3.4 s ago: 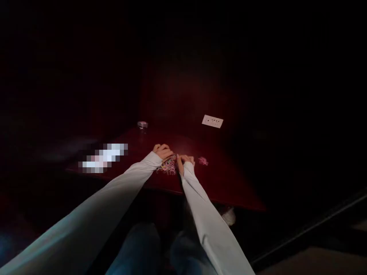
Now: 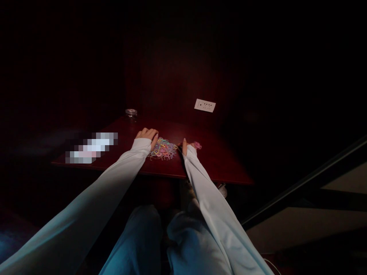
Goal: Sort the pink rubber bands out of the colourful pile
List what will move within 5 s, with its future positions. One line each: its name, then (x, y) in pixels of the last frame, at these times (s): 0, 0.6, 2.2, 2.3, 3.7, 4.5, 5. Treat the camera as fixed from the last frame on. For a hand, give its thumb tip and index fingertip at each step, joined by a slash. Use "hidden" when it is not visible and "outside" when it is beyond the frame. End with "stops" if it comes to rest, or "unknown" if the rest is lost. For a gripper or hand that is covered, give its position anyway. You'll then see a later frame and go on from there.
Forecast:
right hand: (182, 138)/(176, 147) (177, 135)/(166, 142) (180, 135)/(169, 142) (180, 135)/(169, 142) (174, 138)/(167, 148) (180, 138)/(173, 146) (173, 141)/(166, 145)

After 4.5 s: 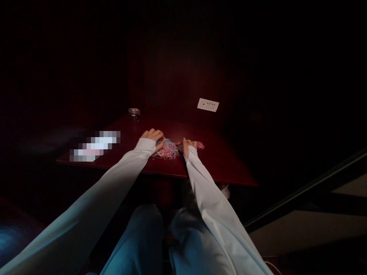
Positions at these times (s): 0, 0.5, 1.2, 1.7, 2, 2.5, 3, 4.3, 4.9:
left hand: (162, 141)/(162, 140) (156, 133)/(155, 135) (150, 133)/(153, 139) (155, 139)/(156, 138) (158, 140)/(158, 141) (158, 137)/(158, 138) (162, 135)/(163, 138) (163, 135)/(164, 135) (164, 137)/(163, 139)
right hand: (182, 137)/(175, 145) (175, 140)/(169, 144) (169, 144)/(166, 145) (172, 142)/(167, 145) (173, 141)/(167, 145) (172, 141)/(167, 146) (170, 140)/(168, 140) stops

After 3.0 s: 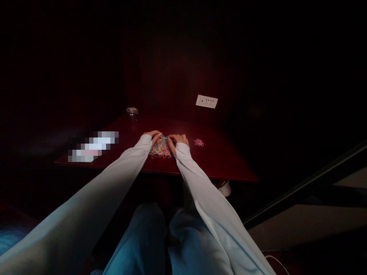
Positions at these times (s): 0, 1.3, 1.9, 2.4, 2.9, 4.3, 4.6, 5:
pink rubber band: hidden hidden hidden hidden hidden (166, 141) (181, 136) (202, 140)
right hand: (169, 139)/(167, 138) (167, 137)/(166, 140) (169, 137)/(167, 140) (168, 137)/(168, 140) (168, 137)/(167, 140) (168, 138)/(167, 141) (185, 134)/(184, 137) (203, 137)/(204, 140)

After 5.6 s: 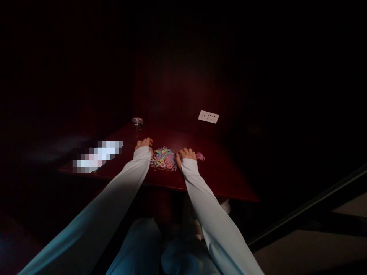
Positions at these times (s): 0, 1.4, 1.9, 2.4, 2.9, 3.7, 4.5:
left hand: (148, 148)/(152, 145) (158, 160)/(156, 155) (157, 160)/(154, 155) (159, 161)/(156, 155) (167, 169)/(171, 161) (165, 165)/(165, 153) (164, 162)/(164, 151)
right hand: (178, 154)/(177, 154) (181, 153)/(175, 163) (182, 153)/(175, 160) (184, 152)/(178, 165) (184, 152)/(175, 161) (185, 152)/(175, 163) (179, 150)/(172, 159)

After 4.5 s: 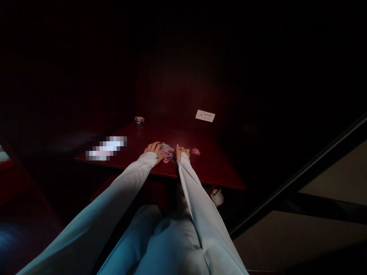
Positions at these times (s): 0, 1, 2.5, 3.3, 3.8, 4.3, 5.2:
right hand: (176, 145)/(169, 152) (176, 145)/(169, 152) (174, 147)/(169, 153) (167, 152)/(164, 153) (173, 146)/(169, 150) (179, 143)/(171, 149) (169, 153)/(168, 149)

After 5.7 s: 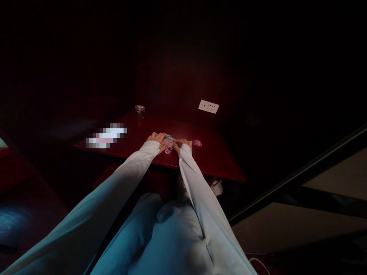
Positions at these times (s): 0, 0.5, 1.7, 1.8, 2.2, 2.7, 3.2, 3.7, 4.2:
left hand: (165, 145)/(167, 138) (169, 154)/(165, 136) (161, 136)/(160, 132) (161, 136)/(159, 133) (163, 137)/(161, 135) (162, 141)/(162, 136) (162, 141)/(162, 137) (164, 142)/(164, 136) (164, 140)/(167, 136)
right hand: (173, 144)/(172, 141) (181, 142)/(175, 147) unknown

